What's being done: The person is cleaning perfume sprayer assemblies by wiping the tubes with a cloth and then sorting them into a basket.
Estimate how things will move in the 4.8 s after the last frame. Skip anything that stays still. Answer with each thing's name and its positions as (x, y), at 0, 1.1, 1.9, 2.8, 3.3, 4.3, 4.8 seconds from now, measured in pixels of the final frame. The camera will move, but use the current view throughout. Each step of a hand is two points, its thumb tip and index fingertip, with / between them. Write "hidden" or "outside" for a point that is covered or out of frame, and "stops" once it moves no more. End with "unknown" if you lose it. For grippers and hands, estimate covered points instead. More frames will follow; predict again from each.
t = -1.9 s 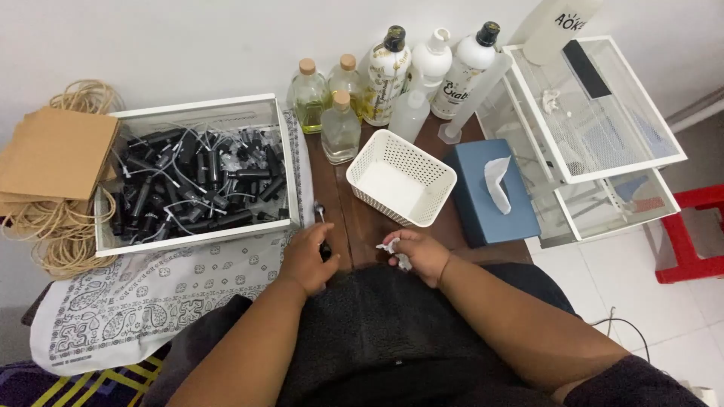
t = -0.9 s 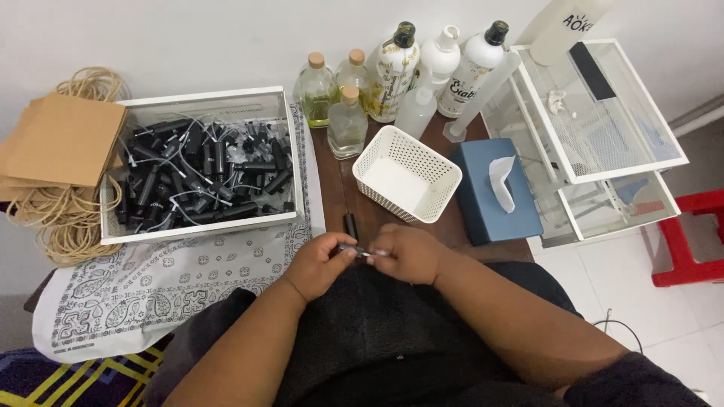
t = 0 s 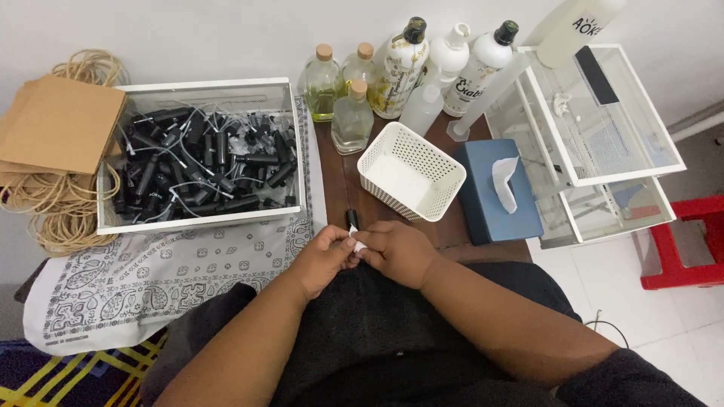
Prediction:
crumpled white tissue: (358, 243) (410, 209) (386, 209) (365, 221) (368, 219) (360, 237) (394, 213)
black sprayer with clear tube: (345, 248) (315, 217) (362, 248) (354, 245) (355, 243) (351, 247) (359, 250)
left hand: (353, 239)/(353, 240) (302, 211)/(316, 208) (356, 237)/(369, 241) (347, 232)/(361, 235) (348, 233)/(362, 237) (348, 233)/(357, 238) (353, 237)/(361, 244)
right hand: (358, 251)/(353, 238) (413, 200)/(411, 202) (383, 203)/(379, 198) (364, 220)/(366, 225) (371, 218)/(371, 223) (359, 237)/(356, 234) (397, 209)/(394, 206)

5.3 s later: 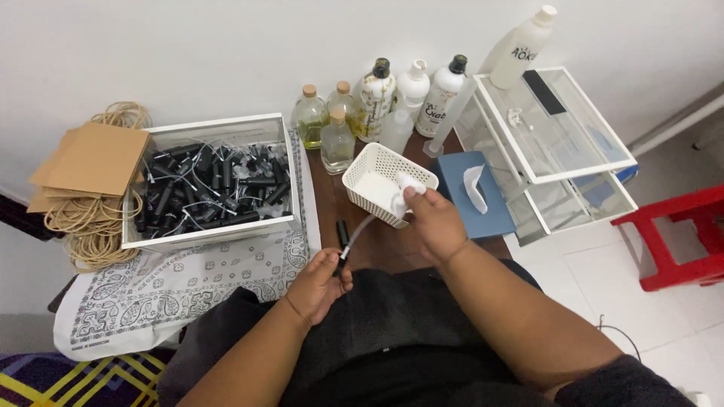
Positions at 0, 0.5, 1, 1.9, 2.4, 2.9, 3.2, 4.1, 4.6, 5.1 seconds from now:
crumpled white tissue: (405, 194) (383, 242) (363, 280) (388, 251) (396, 259) (376, 304) (378, 317) (368, 286) (369, 289) (383, 274)
black sprayer with clear tube: (340, 262) (337, 277) (354, 291) (370, 285) (351, 267) (359, 280) (356, 293) (344, 299) (347, 285) (336, 286)
small clear plastic cap: hidden (337, 290) hidden hidden (355, 278) hidden hidden (365, 284) (357, 281) (354, 280)
left hand: (336, 253)/(341, 255) (336, 278)/(337, 269) (355, 285)/(350, 281) (374, 292)/(370, 283) (351, 272)/(355, 260) (357, 282)/(354, 275) (359, 287)/(358, 292) (352, 284)/(357, 280) (357, 278)/(358, 282) (356, 282)/(347, 276)
right hand: (404, 187)/(400, 186) (385, 246)/(383, 235) (367, 281)/(363, 273) (390, 255)/(389, 252) (400, 255)/(390, 246) (366, 287)/(366, 298) (358, 301)/(365, 312) (364, 292)/(355, 279) (361, 299)/(354, 277) (376, 275)/(369, 274)

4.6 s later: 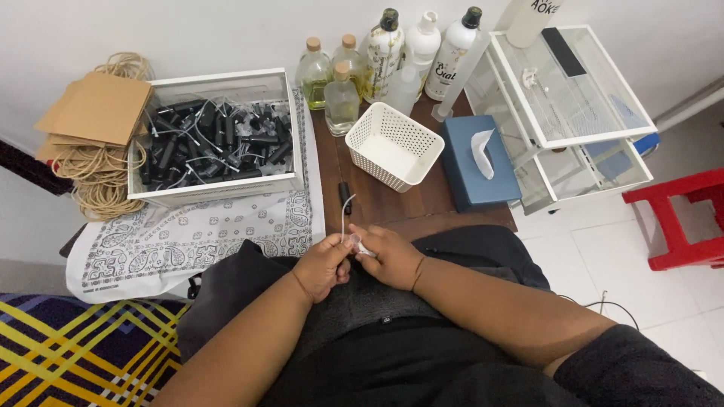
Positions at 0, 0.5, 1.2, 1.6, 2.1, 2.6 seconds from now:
crumpled white tissue: (363, 249) (378, 235) (368, 237) (366, 237) (367, 238) (359, 242)
left hand: (352, 238)/(354, 243) (351, 242)/(343, 237) (357, 249)/(346, 239) stops
right hand: (354, 258)/(349, 236) (371, 236)/(364, 235) (366, 241)/(363, 234) stops

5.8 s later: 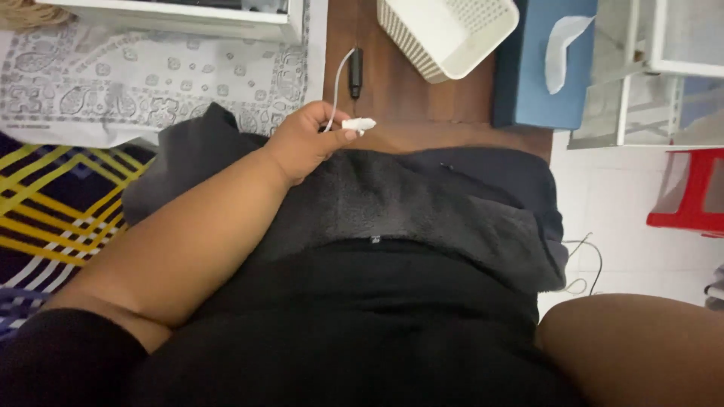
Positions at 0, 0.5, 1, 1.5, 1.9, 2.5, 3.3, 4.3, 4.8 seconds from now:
crumpled white tissue: (359, 124) (360, 118) (358, 110) (353, 110) (359, 121) (360, 126) (356, 122) (405, 145) hidden
black sprayer with clear tube: (327, 129) (326, 125) (327, 116) (331, 115) (341, 119) (329, 128) (329, 124) (326, 128) (348, 134)
small clear plastic cap: (346, 124) (349, 118) (348, 110) (346, 111) (351, 119) (352, 126) (349, 120) (350, 112) (354, 154)
left hand: (355, 131)/(344, 122) (355, 129)/(346, 118) (353, 119)/(348, 111) (350, 119)/(349, 115) (356, 125)/(359, 123) (357, 135)/(357, 116) (351, 127)/(352, 117) (339, 101)/(346, 112) (355, 145)/(346, 150)

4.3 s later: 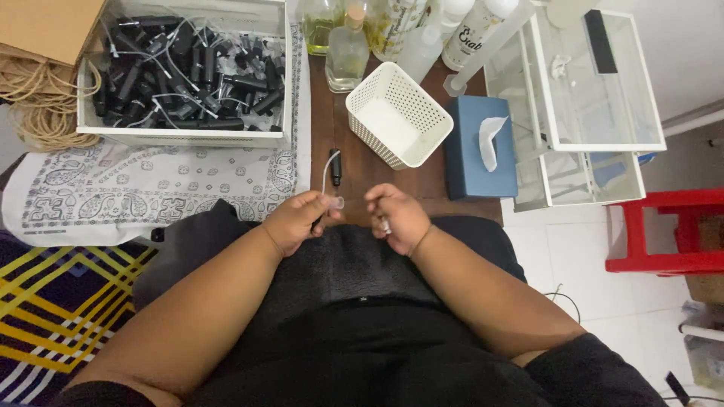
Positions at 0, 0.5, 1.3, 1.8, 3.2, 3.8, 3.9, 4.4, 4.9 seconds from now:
crumpled white tissue: (386, 226) hidden hidden hidden hidden (400, 205) (400, 226) (397, 222) (404, 220)
black sprayer with clear tube: (318, 217) (336, 220) (342, 208) (402, 91) (389, 105) stops
small clear plastic cap: (338, 203) (344, 237) (342, 230) (337, 223) (346, 181) hidden hidden hidden hidden
left hand: (329, 196)/(335, 204) (344, 229)/(336, 234) (341, 229)/(335, 229) (331, 226)/(335, 221) (328, 204)/(331, 203) (315, 196)/(319, 191) (313, 192)/(317, 184) (239, 110)/(237, 106) (245, 96)/(230, 89)
right hand: (376, 212)/(371, 196) (342, 198)/(340, 200) (391, 150)/(390, 161) (439, 92)/(433, 97) (343, 191)/(345, 180) (405, 200)/(397, 182) (407, 230)/(400, 210) (390, 209)/(391, 217) (392, 207)/(399, 216)

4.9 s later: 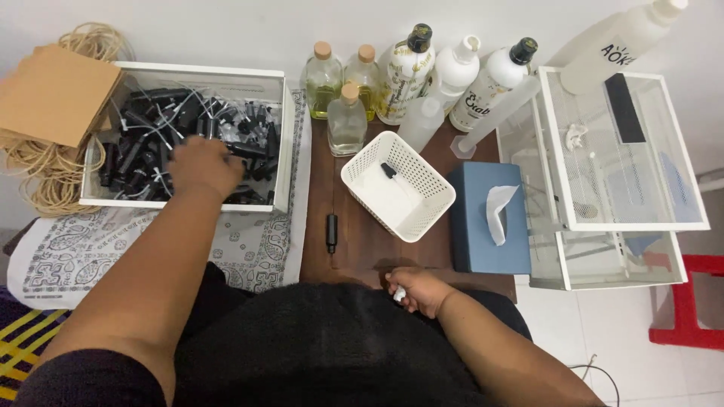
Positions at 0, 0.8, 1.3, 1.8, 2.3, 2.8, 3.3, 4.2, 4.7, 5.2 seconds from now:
crumpled white tissue: (399, 294) (389, 285) (364, 275) (340, 301) (359, 286) (353, 282) (357, 286) (411, 249) (361, 274) (385, 232)
black sprayer with clear tube: hidden (199, 142) (335, 294) (337, 306) (345, 301) (343, 292) (346, 298) (343, 295) (350, 287) (366, 254)
left hand: (236, 166)/(224, 157) (202, 152)/(191, 148) (333, 291)/(344, 278) (349, 316)/(346, 304) (358, 311)/(355, 290) (350, 302)/(347, 283) (353, 310)/(353, 291) (349, 305)/(348, 290) (349, 292)/(352, 278) (367, 266)/(372, 247)
right hand: (387, 278)/(394, 288) (389, 290)/(384, 280) (368, 275)/(369, 270) (338, 310)/(349, 300) (354, 294)/(362, 297) (353, 291)/(352, 278) (349, 294)/(353, 290) (409, 247)/(413, 253) (355, 281)/(359, 277) (379, 230)/(380, 233)

